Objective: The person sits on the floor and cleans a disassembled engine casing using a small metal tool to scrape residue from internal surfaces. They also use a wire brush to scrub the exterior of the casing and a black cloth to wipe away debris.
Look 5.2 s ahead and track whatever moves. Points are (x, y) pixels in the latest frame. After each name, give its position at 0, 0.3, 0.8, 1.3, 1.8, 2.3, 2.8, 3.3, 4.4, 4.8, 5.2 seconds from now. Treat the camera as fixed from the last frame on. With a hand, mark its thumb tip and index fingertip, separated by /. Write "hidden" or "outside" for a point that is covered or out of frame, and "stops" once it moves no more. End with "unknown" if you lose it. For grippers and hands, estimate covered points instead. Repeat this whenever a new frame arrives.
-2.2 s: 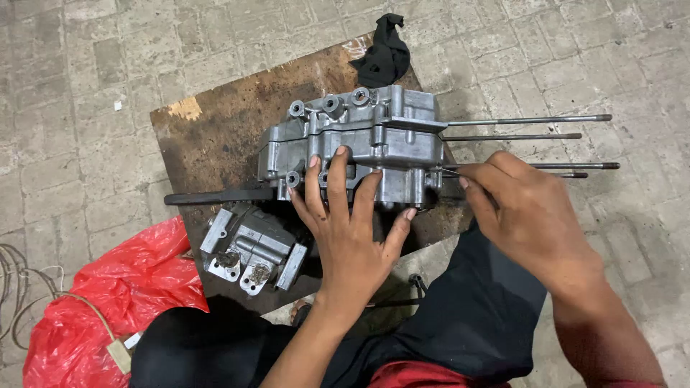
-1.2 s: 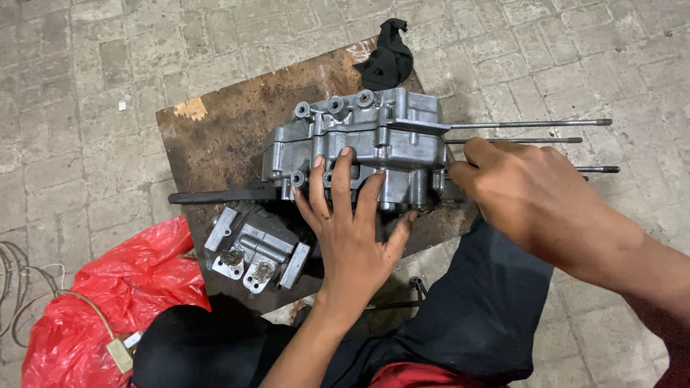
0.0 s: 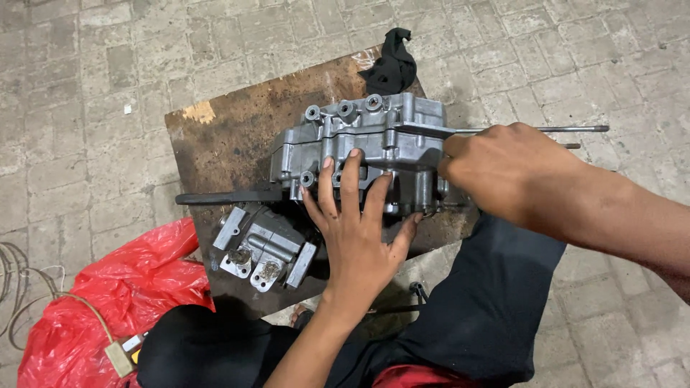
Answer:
flat metal scraper blade: hidden hidden hidden hidden hidden hidden hidden (464, 196) (444, 200) stops
right hand: (491, 180)/(481, 180) (492, 176)/(473, 178) (490, 178)/(474, 175) (492, 178)/(469, 173) (488, 174)/(467, 174) (488, 172)/(467, 172) (474, 179)/(464, 173) (473, 214)/(462, 179) (442, 216)/(445, 191) stops

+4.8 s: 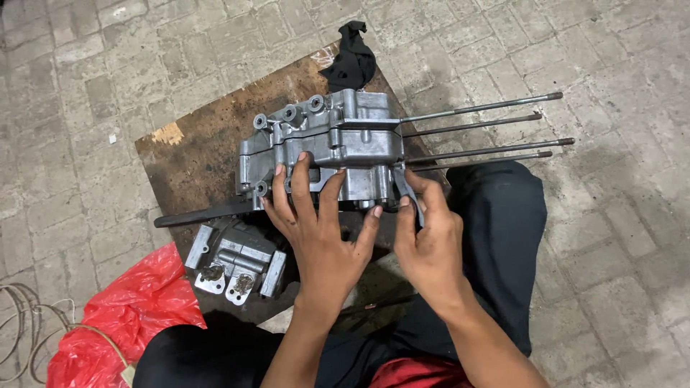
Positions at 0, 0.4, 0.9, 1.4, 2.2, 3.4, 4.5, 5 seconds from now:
large silver engine casing with long studs: (323, 151) (323, 151) (323, 149) (320, 149) (321, 148) (322, 178) (321, 154) (319, 141)
flat metal scraper blade: (406, 189) (404, 188) (404, 188) (398, 191) (401, 187) (413, 213) (418, 193) (416, 178)
left hand: (379, 209)/(344, 174) (379, 207)/(343, 174) (381, 204)/(342, 174) (378, 204)/(338, 172) (379, 205)/(338, 172) (350, 201)/(334, 208) (378, 187)/(346, 164) (377, 170)/(349, 154)
right hand: (406, 204)/(407, 178) (404, 205)/(403, 179) (403, 208)/(403, 176) (395, 207)/(397, 175) (400, 203)/(401, 172) (416, 221)/(409, 208) (421, 207)/(411, 191) (420, 193)/(411, 186)

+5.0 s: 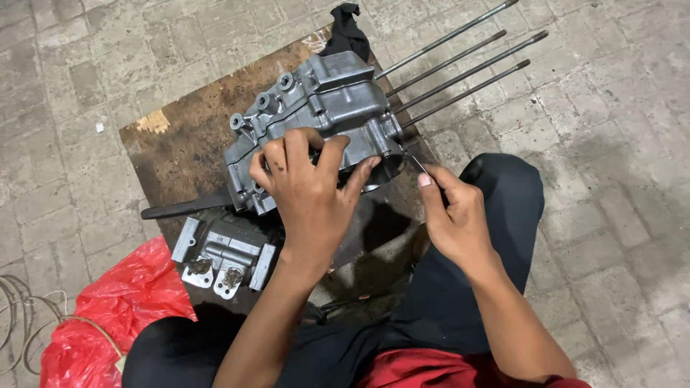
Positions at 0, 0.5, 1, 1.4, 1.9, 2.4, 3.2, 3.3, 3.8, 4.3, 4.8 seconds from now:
large silver engine casing with long studs: (315, 127) (316, 123) (316, 119) (319, 120) (312, 122) (309, 122) (311, 124) (312, 124) (313, 135) (317, 146) (322, 148)
flat metal scraper blade: (418, 166) (415, 177) (414, 174) (396, 117) (396, 122) (395, 127) (412, 139) (419, 137) (425, 175) (391, 240) (375, 247)
left hand: (376, 157)/(346, 141) (360, 129)/(332, 119) (345, 106)/(317, 116) (348, 117)/(318, 122) (353, 127)/(322, 126) (355, 132)/(328, 131) (363, 139)/(335, 134) (363, 140)/(337, 136) (368, 164)/(342, 151) (392, 239)/(371, 214) (361, 247)/(349, 250)
right hand: (423, 182)/(413, 174) (421, 190)/(408, 191) (422, 189)/(413, 197) (413, 126)/(408, 121) (413, 149)/(405, 122) (420, 146)/(409, 119) (426, 146)/(411, 151) (432, 147)/(416, 149) (436, 185)/(427, 191) (396, 253)/(388, 246) (397, 256)/(391, 250)

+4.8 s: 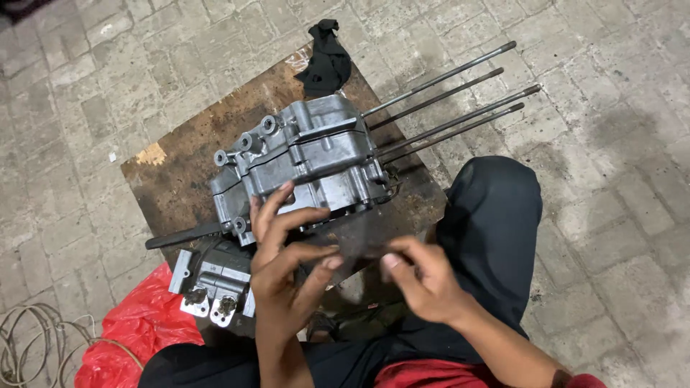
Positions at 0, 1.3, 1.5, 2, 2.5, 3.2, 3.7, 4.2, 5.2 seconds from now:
large silver engine casing with long studs: (301, 166) (302, 161) (302, 162) (311, 148) (326, 139) (320, 155) (320, 155) (318, 146) (308, 150)
flat metal scraper blade: (369, 254) (409, 182) (412, 180) (409, 179) (413, 205) (397, 249) (347, 131) (354, 130) (320, 175)
left hand: (345, 260)/(335, 263) (328, 175)/(316, 141) (338, 167)/(327, 137) (351, 146)/(342, 121) (374, 150)/(382, 129) (323, 245)/(304, 222) (301, 231)/(281, 191) (300, 227)/(293, 211) (303, 239)/(292, 228)
right hand: (390, 262)/(384, 257) (431, 184)/(433, 191) (428, 189)/(437, 194) (418, 188)/(424, 201) (419, 212)/(416, 226) (408, 257)/(406, 267) (359, 134)/(364, 137) (373, 141)/(357, 133) (335, 181)/(326, 177)

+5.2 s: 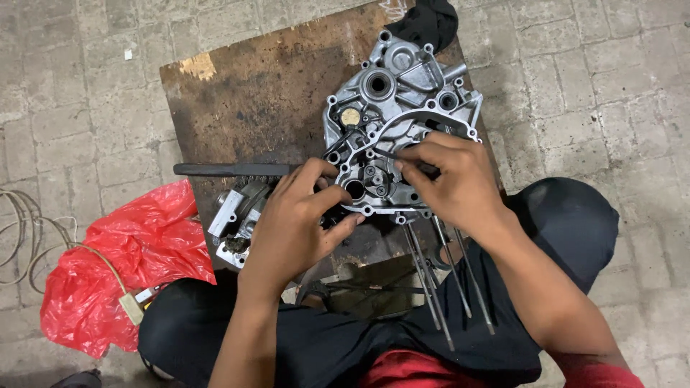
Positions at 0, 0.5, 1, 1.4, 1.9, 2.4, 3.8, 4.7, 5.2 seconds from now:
flat metal scraper blade: (392, 156) (426, 158) (425, 163) (423, 167) (418, 164) hidden (396, 164) hidden hidden
left hand: (355, 221)/(347, 207) (354, 219)/(347, 207) (355, 219)/(348, 207) (355, 219)/(348, 207) (355, 220)/(348, 208) (357, 219)/(348, 208) (355, 229)/(344, 221) (270, 204)/(255, 197) (276, 209)/(259, 190)
right hand: (406, 168)/(399, 161) (413, 153)/(409, 152) (409, 159)/(409, 160) (406, 168)/(401, 168) (406, 167)/(405, 165) (401, 173)/(403, 170) (414, 163)/(414, 161) (373, 277)/(373, 269) (390, 253)/(396, 253)

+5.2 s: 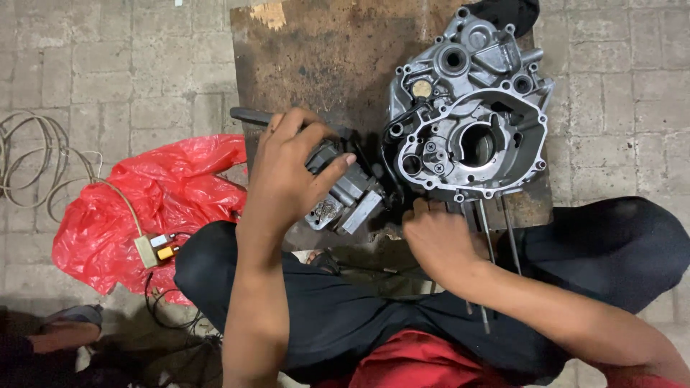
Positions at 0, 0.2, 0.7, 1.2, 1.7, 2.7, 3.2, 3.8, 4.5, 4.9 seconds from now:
thin metal rod tool: hidden hidden hidden (388, 198) (460, 250) (492, 153) (527, 149) (552, 87) (468, 111) (471, 116)
left hand: (349, 161)/(334, 140) (348, 162)/(335, 142) (347, 157)/(333, 141) (354, 154)/(344, 143) (420, 245)/(451, 206) (444, 154)/(455, 143) (435, 157)/(442, 143) (421, 164)/(424, 118) (411, 145)/(397, 117) (409, 166)/(398, 141)
right hand: (424, 234)/(430, 235) (410, 220)/(408, 209) (403, 215)/(393, 194) (405, 231)/(399, 203) (501, 285)/(472, 242) (502, 146)/(485, 151) (530, 158)/(509, 158) (528, 93)/(518, 84) (463, 121)/(450, 128) (466, 127)/(455, 121)

